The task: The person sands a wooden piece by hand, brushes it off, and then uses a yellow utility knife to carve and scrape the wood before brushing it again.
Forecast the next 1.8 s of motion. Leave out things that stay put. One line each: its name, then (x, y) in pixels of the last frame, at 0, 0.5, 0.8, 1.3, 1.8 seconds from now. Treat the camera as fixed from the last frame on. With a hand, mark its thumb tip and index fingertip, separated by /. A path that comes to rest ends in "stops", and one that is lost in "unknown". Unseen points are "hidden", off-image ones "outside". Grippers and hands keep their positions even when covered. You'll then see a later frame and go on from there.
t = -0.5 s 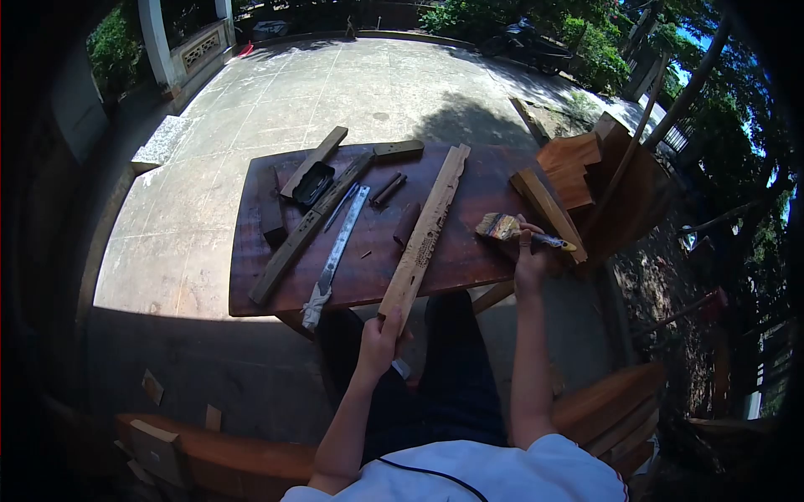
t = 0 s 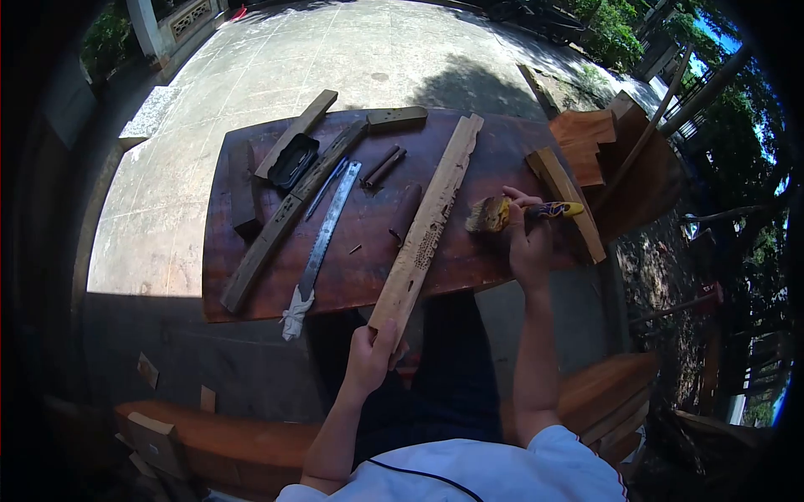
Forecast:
paintbrush with yellow and blue handle: (521, 213) (498, 274) (583, 280) (586, 277) (596, 273)
right hand: (517, 208)/(514, 204) (497, 266)/(492, 266) (570, 268)/(567, 270) (571, 264)/(572, 264) (582, 266)/(583, 267)

